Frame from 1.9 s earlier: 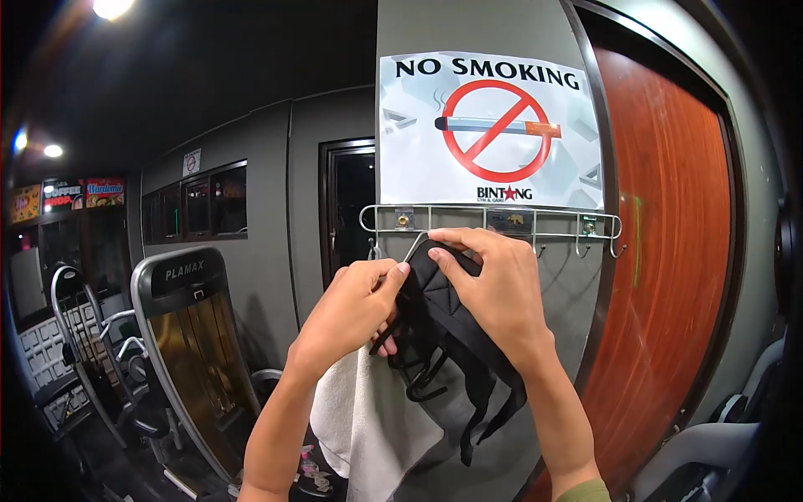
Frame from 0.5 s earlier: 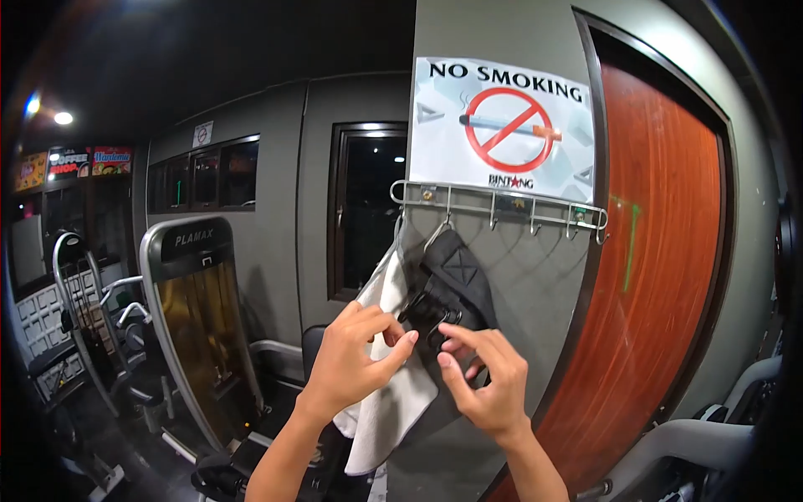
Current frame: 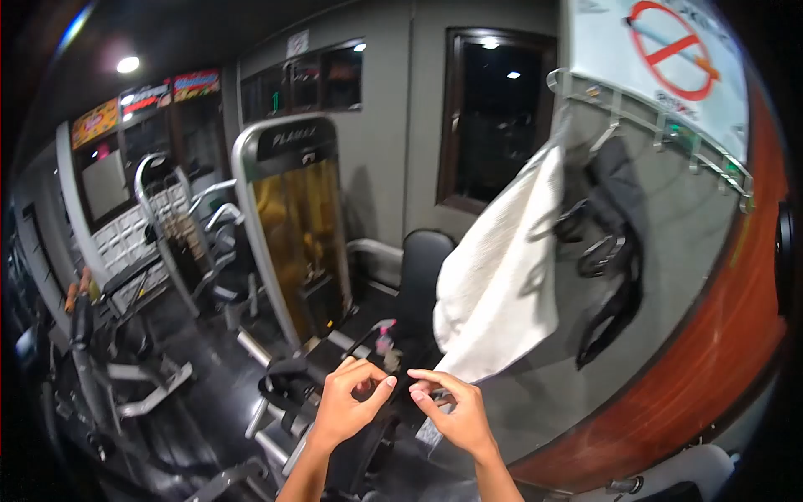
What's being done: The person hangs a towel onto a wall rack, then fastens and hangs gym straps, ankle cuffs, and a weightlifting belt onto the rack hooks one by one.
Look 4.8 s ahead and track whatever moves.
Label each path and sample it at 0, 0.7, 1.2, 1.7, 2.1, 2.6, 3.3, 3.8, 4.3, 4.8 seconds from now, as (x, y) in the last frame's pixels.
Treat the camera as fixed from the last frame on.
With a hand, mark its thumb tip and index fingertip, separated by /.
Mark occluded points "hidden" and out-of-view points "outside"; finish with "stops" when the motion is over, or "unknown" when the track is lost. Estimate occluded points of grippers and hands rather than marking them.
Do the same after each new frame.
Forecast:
black padded strap with carabiners: (297, 380) (297, 380) (297, 380) (297, 376) (303, 380) (320, 387) (350, 373) (348, 369) (335, 392) (370, 448)
left hand: (393, 378)/(385, 381) (299, 419)/(293, 410) (305, 418)/(303, 412) (300, 404)/(298, 399) (304, 398)/(304, 391) (290, 395)/(287, 384) (309, 400)/(311, 387) (300, 381)/(298, 374) (294, 392)/(301, 361) (354, 448)/(375, 420)
right hand: (415, 390)/(414, 367) (321, 409)/(318, 401) (324, 402)/(319, 397) (320, 406)/(319, 400) (316, 406)/(316, 391) (330, 387)/(332, 381) (364, 378)/(362, 371) (365, 360)/(364, 352) (345, 376)/(343, 374) (378, 435)/(378, 408)

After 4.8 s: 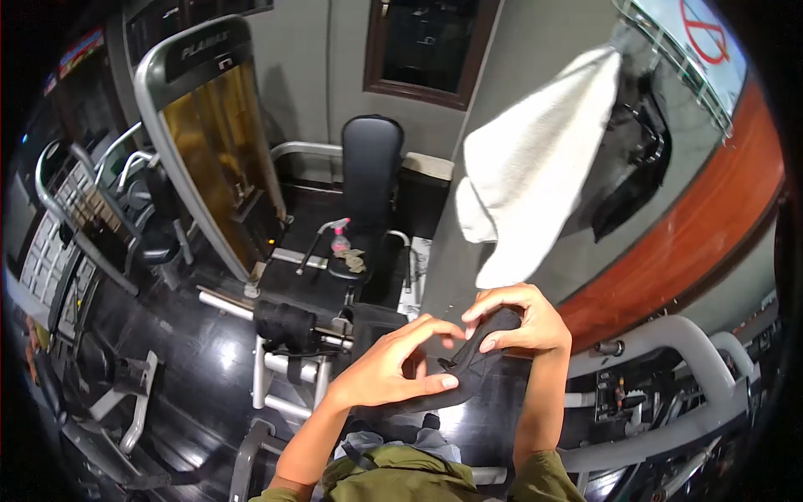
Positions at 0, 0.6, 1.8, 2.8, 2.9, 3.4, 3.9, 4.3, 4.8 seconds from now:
black padded strap with carabiners: (462, 370) (572, 356) (666, 258) (651, 123) (650, 122) (641, 120) (641, 134) stops
left hand: (454, 378)/(458, 337) (576, 360)/(578, 342) (674, 260)/(659, 226) (666, 111)/(651, 60) (662, 112)/(652, 61) (658, 116)/(647, 69) (651, 127)/(652, 87) (633, 179)/(643, 143) (474, 319)/(465, 302)
right hand: (478, 352)/(464, 323) (597, 338)/(596, 316) (694, 228)/(696, 198) (667, 66)/(667, 49) (667, 67)/(667, 49) (658, 78)/(660, 60) (663, 128)/(678, 103) (638, 217)/(649, 183) (499, 337)/(484, 309)

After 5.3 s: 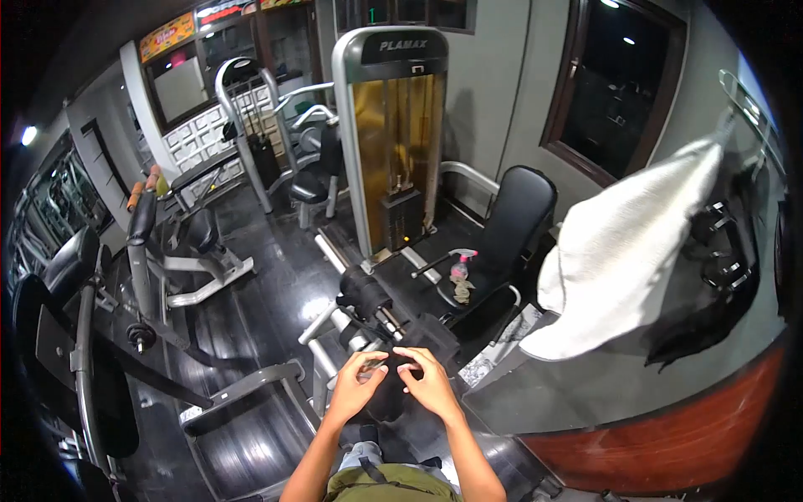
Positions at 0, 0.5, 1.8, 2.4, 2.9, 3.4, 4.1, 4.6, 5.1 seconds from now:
black padded strap with carabiners: (369, 296) (369, 296) (373, 315) (409, 320) (485, 368) (565, 444) (674, 422) (748, 308) (747, 242)
left hand: (384, 366)/(384, 353) (380, 342)/(374, 320) (365, 319)/(357, 307) (386, 320)/(382, 299) (433, 413)/(454, 338) (534, 463)/(565, 417) (663, 438)/(672, 406) (742, 307)/(769, 238) (748, 233)/(757, 176)
right hand: (400, 367)/(395, 347) (396, 334)/(398, 337) (391, 342)/(390, 326) (430, 319)/(420, 308) (530, 338)/(523, 327) (561, 438)/(570, 418) (711, 400)/(720, 388) unknown

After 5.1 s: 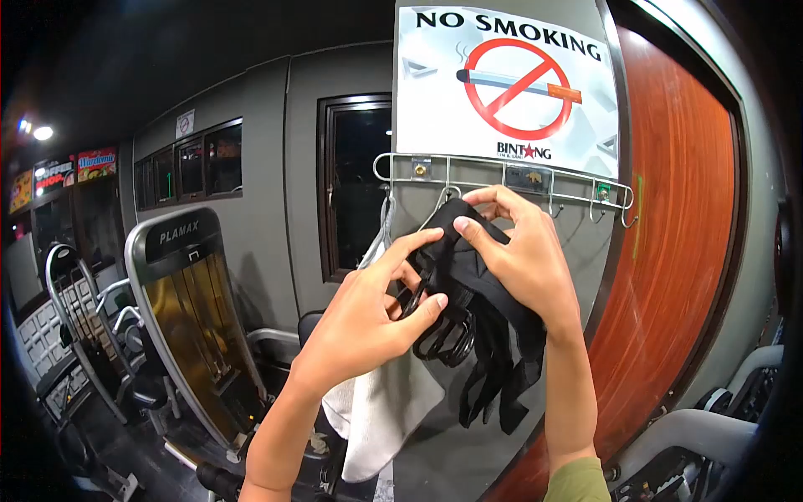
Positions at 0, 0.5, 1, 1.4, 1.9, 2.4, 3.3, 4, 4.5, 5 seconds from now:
black padded strap with carabiners: (474, 286) (466, 285) (466, 299) (453, 320) stops
black ankle cuff with metal rings: (223, 482) (223, 482) (223, 482) (223, 482) (223, 482) (223, 482) (224, 487) (216, 487) (197, 490) outside
left hand: (439, 300)/(435, 235) (413, 288)/(425, 272) (416, 300)/(421, 283) (415, 350)/(430, 334) (336, 487)/(331, 470) outside outside outside/(221, 499) outside outside/(180, 490)
right hand: (466, 216)/(473, 195) (459, 221)/(468, 200) (464, 244)/(472, 210) (484, 359)/(480, 340) (359, 498)/(345, 476) outside outside/(244, 498) (236, 493)/(237, 492) (228, 497)/(235, 494) outside

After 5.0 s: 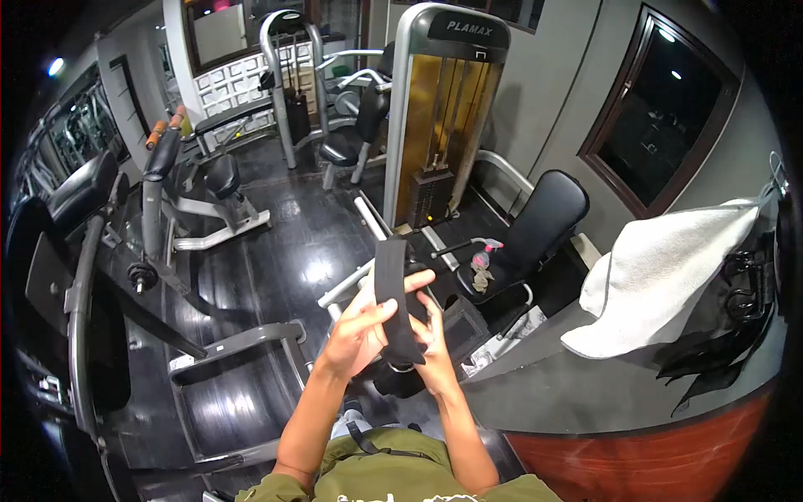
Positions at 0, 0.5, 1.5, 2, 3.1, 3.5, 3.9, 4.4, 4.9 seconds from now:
black ankle cuff with metal rings: (397, 307) (439, 359) (465, 365) (467, 364) (444, 374) (445, 380) (448, 382) (482, 390) (488, 388)
left hand: (389, 297)/(397, 257) (382, 329)/(395, 311) (498, 376)/(504, 365) (478, 376)/(485, 366) (445, 369)/(447, 357) (464, 389)/(453, 370) (463, 393)/(450, 389) (456, 371)/(453, 367) (470, 371)/(478, 352)
right hand: (398, 334)/(414, 297) (459, 386)/(467, 342) (485, 376)/(479, 364) (493, 372)/(484, 364) (463, 380)/(458, 368) (461, 380)/(457, 374) (467, 379)/(464, 377) (499, 384)/(506, 378) (503, 375)/(503, 373)

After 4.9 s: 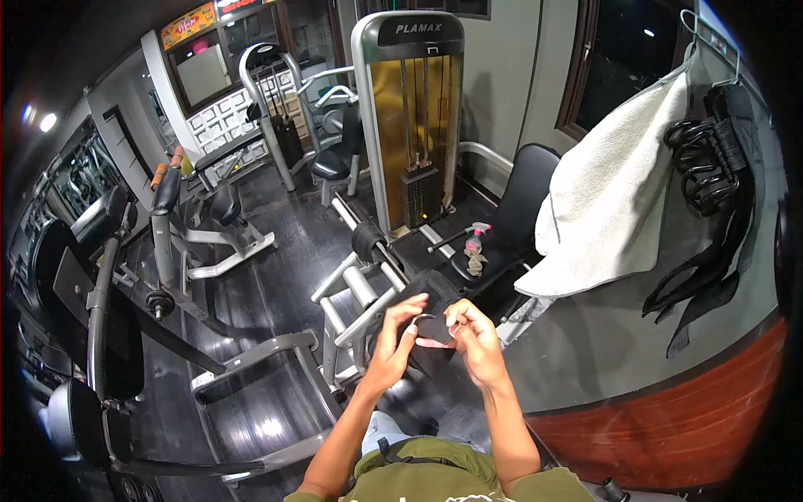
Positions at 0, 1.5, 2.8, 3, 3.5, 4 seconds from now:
black ankle cuff with metal rings: (432, 336) (374, 317) (405, 309) (401, 314) (393, 320) (434, 337)
left hand: (417, 323)/(421, 303) (328, 285)/(347, 282) (366, 308)/(403, 295) (366, 312)/(401, 298) (349, 317)/(394, 299) (402, 348)/(431, 331)
right hand: (447, 323)/(446, 321) (453, 356)/(440, 344) (438, 327)/(423, 307) (431, 331)/(417, 310) (403, 334)/(419, 297) (459, 331)/(464, 321)

